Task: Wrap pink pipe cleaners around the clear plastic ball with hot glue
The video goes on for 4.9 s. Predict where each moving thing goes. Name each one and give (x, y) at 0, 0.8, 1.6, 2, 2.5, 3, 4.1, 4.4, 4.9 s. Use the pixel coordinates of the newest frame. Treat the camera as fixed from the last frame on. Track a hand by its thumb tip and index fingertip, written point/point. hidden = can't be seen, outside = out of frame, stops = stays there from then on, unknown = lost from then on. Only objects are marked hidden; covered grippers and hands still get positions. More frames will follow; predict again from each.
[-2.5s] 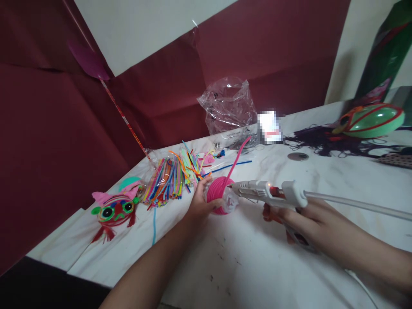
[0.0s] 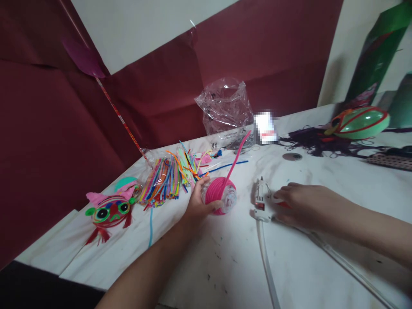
white hot glue gun: (264, 203) (262, 184) stops
left hand: (223, 203)/(209, 179) (227, 208)/(212, 180) stops
right hand: (278, 210)/(278, 207) (234, 195)/(234, 201) (235, 198)/(236, 202) (235, 199)/(235, 204) (234, 198)/(236, 202) (233, 198)/(236, 205) (235, 197)/(236, 204) (234, 199)/(234, 204) (232, 199)/(233, 205)

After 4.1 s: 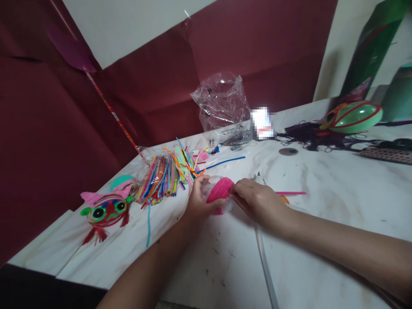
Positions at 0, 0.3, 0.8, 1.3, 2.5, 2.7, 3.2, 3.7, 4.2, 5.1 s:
white hot glue gun: (259, 179) (259, 179) (259, 179) (259, 179) (259, 179) (259, 179) (259, 179) (259, 179) (259, 179) (259, 198)
left hand: (227, 200)/(208, 179) (225, 201)/(208, 177) (227, 203)/(209, 180) (206, 188)/(201, 172) (226, 208)/(209, 177) (228, 210)/(211, 178) (227, 206)/(212, 178) (228, 204)/(211, 180) (228, 205)/(211, 180) (206, 187)/(203, 172)
right hand: (232, 192)/(233, 199) (231, 194)/(231, 199) (229, 195)/(230, 201) (246, 170)/(241, 169) (235, 196)/(234, 202) (234, 197)/(234, 204) (233, 196)/(234, 202) (233, 197)/(232, 203) (232, 198)/(229, 202) (274, 208)/(274, 200)

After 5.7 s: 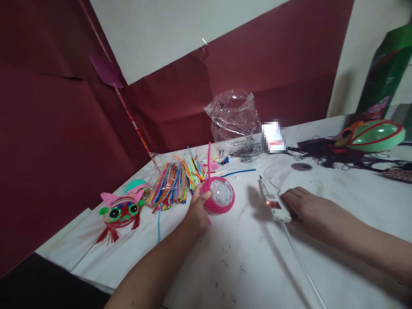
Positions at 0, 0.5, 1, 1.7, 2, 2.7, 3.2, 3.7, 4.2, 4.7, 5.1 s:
clear plastic ball wrapped with pink pipe cleaner: (218, 195) (227, 201) stops
left hand: (210, 191)/(207, 181) (224, 205)/(218, 183) stops
right hand: (291, 211)/(286, 212) (277, 223)/(275, 229) (278, 221)/(274, 231) (277, 222)/(272, 229) (279, 220)/(274, 228) (278, 222)/(274, 230) (277, 221)/(274, 229) (279, 219)/(278, 233) (281, 217)/(276, 229) (278, 222)/(273, 235) (277, 220)/(279, 238)

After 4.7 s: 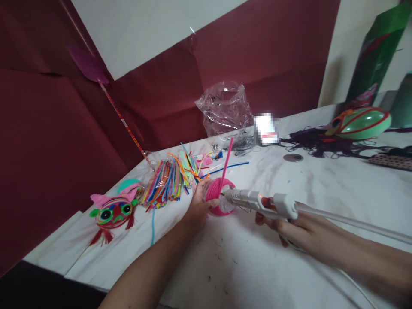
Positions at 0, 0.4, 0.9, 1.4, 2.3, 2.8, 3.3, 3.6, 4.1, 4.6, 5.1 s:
white hot glue gun: (265, 203) (267, 201) (266, 201) (266, 201) (266, 200) (267, 199) (268, 196) (265, 202) (270, 194) stops
right hand: (266, 215)/(263, 227) (265, 213)/(268, 230) (266, 213)/(267, 230) (267, 215)/(268, 230) (265, 215)/(265, 229) (266, 216)/(264, 228) (269, 209)/(265, 223) (266, 213)/(266, 228) (268, 208)/(271, 223) stops

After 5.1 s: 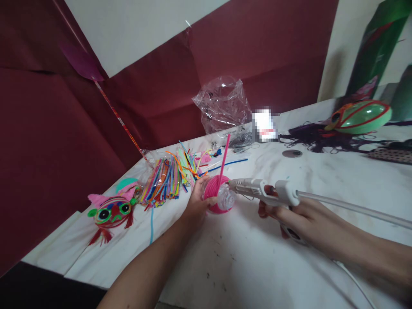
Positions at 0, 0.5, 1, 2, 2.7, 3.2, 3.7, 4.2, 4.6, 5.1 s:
clear plastic ball wrapped with pink pipe cleaner: (219, 195) (219, 195) (217, 194) (220, 196) (220, 196) (214, 192) (215, 194) (226, 197) (228, 199) (228, 201)
white hot glue gun: (268, 191) (268, 191) (273, 186) (265, 199) (266, 197) (267, 187) (266, 193) (268, 182) stops
left hand: (219, 200)/(209, 178) (219, 199)/(209, 178) (212, 198)/(209, 176) (219, 201)/(211, 179) (219, 201)/(211, 178) (206, 194)/(202, 177) (210, 196)/(205, 178) (232, 215)/(219, 182) (234, 216)/(221, 181) (235, 220)/(221, 183)
right hand: (267, 206)/(269, 222) (266, 208)/(269, 223) (271, 199)/(269, 215) (267, 213)/(264, 228) (266, 212)/(262, 224) (281, 197)/(281, 197) (280, 206)/(283, 202) (257, 203)/(243, 196) (255, 204)/(248, 208) (246, 204)/(245, 209)

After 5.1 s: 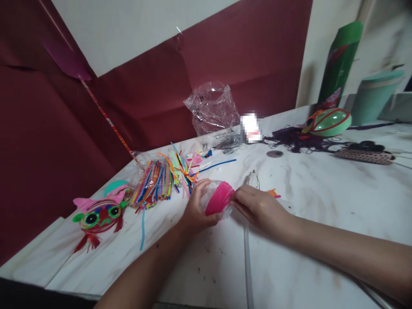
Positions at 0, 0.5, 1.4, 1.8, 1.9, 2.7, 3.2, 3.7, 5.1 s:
clear plastic ball wrapped with pink pipe cleaner: (218, 199) (218, 198) (219, 199) (219, 200) (220, 200) (219, 199) (218, 199) (216, 199) (223, 207)
right hand: (233, 200)/(232, 205) (232, 201)/(234, 206) (232, 203)/(230, 205) (231, 204)/(234, 208) (232, 204)/(234, 208) (232, 204)/(234, 209) (232, 205)/(229, 207) (240, 194)/(232, 189) (236, 197)/(230, 198)

